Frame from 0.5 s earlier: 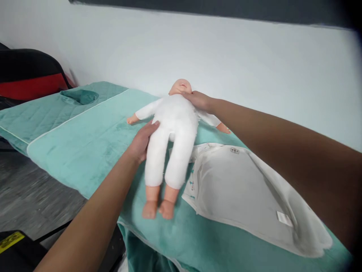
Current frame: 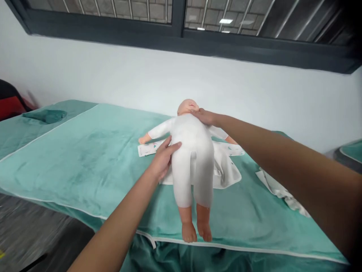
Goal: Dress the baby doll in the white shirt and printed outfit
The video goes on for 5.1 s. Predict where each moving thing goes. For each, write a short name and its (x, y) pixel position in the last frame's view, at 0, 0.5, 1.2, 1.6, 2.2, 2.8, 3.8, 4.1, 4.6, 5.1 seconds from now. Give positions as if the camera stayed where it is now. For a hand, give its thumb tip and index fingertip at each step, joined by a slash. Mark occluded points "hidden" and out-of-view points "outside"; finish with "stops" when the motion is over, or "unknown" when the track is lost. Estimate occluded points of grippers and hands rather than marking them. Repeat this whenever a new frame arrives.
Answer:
baby doll: (192, 141) (201, 154) (204, 157) (207, 159) (206, 161) (207, 157) (198, 156) (197, 159) stops
white printed baby shirt: (218, 165) (218, 165) (172, 162) (177, 166) (176, 169) (179, 167) (181, 153) (181, 156) (191, 162) (187, 163)
left hand: (182, 143)/(178, 135) (192, 154)/(185, 148) (186, 157)/(187, 152) (163, 152)/(160, 147) (162, 149)/(162, 155) (175, 153)/(173, 149) (188, 126)/(189, 128) (199, 138)/(198, 142) (199, 143)/(197, 140) (195, 136)/(194, 131)

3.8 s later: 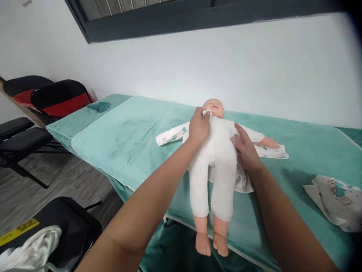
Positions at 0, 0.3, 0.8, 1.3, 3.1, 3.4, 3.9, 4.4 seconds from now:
baby doll: (215, 148) (213, 152) (216, 153) (215, 153) (207, 155) (202, 154) (208, 152) (208, 153)
white printed baby shirt: (198, 144) (198, 146) (209, 155) (206, 155) (230, 162) (237, 160) (232, 159) (209, 150)
left hand: (206, 114)/(207, 117) (217, 129)/(214, 133) (216, 134)/(215, 131) (214, 126)/(214, 120) (231, 131)/(240, 129) (239, 142)/(230, 134) (235, 125)/(237, 125) (208, 123)/(206, 117)
right hand: (230, 137)/(235, 125) (226, 139)/(228, 128) (256, 136)/(257, 132) (275, 138)/(278, 136) (248, 134)/(244, 134) (272, 129)/(269, 124) (254, 139)/(251, 120) (246, 141)/(236, 133)

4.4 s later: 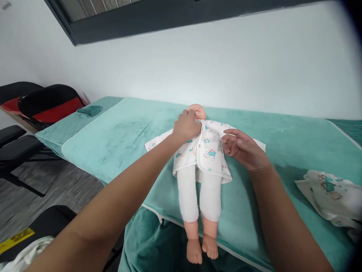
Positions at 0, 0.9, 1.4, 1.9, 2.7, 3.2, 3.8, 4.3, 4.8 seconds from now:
baby doll: (199, 154) (199, 154) (199, 154) (199, 154) (199, 154) (199, 154) (193, 153) (192, 131) (182, 138)
white printed baby shirt: (203, 150) (204, 149) (204, 148) (204, 148) (193, 148) (189, 152) (193, 145) (197, 125) (199, 124)
left hand: (199, 124)/(196, 117) (207, 121)/(201, 122) (201, 117)/(199, 116) (195, 117)/(197, 116) (188, 168)/(193, 165) (169, 159)/(173, 159) (182, 145)/(184, 137) (185, 126)/(187, 120) (180, 139)/(183, 132)
right hand: (234, 141)/(225, 133) (227, 140)/(220, 135) (225, 140)/(219, 136) (223, 139)/(218, 136) (213, 177)/(220, 157) (234, 177)/(229, 178) (219, 143)/(219, 146) (217, 124)/(212, 123) (227, 143)/(228, 138)

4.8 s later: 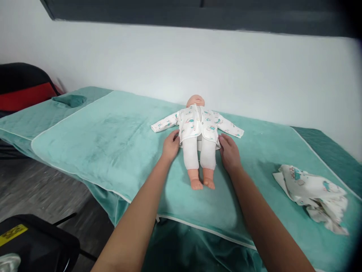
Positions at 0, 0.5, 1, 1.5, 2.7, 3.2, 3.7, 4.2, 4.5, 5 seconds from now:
printed baby pants: (314, 193) (296, 181) (196, 168) (169, 189) (150, 202) hidden (148, 268) (159, 232) (161, 224) (160, 222)
left hand: (178, 137)/(180, 130) (172, 144)/(176, 142) (172, 176)/(180, 168) (157, 172)/(161, 160) (125, 157)/(133, 153) (92, 163)/(106, 148) (162, 170)/(162, 161) (176, 185)/(176, 178) (174, 175)/(178, 172) (170, 183)/(178, 167)
right hand: (222, 142)/(221, 137) (298, 187)/(305, 179) (220, 150)/(208, 146) (204, 182)/(204, 172) (193, 170)/(198, 169) unknown

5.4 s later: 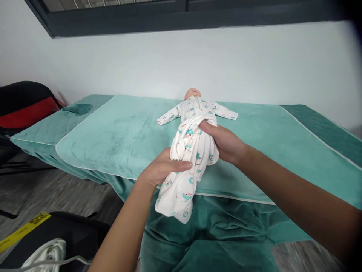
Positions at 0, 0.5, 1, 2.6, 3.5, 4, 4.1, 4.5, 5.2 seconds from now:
printed baby pants: (187, 165) (190, 158) (187, 162) (210, 142) (214, 132) (211, 129) (209, 129) (207, 133) (204, 133)
left hand: (190, 163)/(194, 152) (187, 153)/(192, 145) (184, 142)/(187, 139) (218, 126)/(216, 126) (217, 117)/(216, 116) (214, 109)/(210, 113) (214, 104)/(209, 112) (209, 107)/(207, 116) (203, 112)/(202, 118)
right hand: (198, 120)/(185, 124) (194, 137)/(184, 135) (191, 162)/(182, 149) (221, 135)/(221, 128) unknown

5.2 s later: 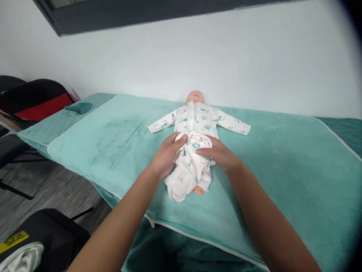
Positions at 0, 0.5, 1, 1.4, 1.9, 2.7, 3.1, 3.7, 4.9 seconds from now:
printed baby pants: (189, 162) (189, 161) (188, 161) (188, 160) (195, 163) (187, 163) (184, 183) (181, 193) (177, 167)
left hand: (190, 135)/(191, 139) (188, 128)/(195, 131) (191, 149)/(191, 140) (188, 136)/(190, 131) (193, 145)/(195, 139) (182, 147)/(185, 149) (174, 177)/(176, 169) (174, 197)/(173, 193) (166, 143)/(166, 154)
right hand: (195, 152)/(189, 139) (202, 172)/(189, 154) (195, 152)/(189, 141) (194, 165)/(186, 152) (194, 145)/(189, 140) (186, 159)/(181, 155) (189, 167)/(188, 170) (188, 175)/(186, 175) (181, 170)/(183, 167)

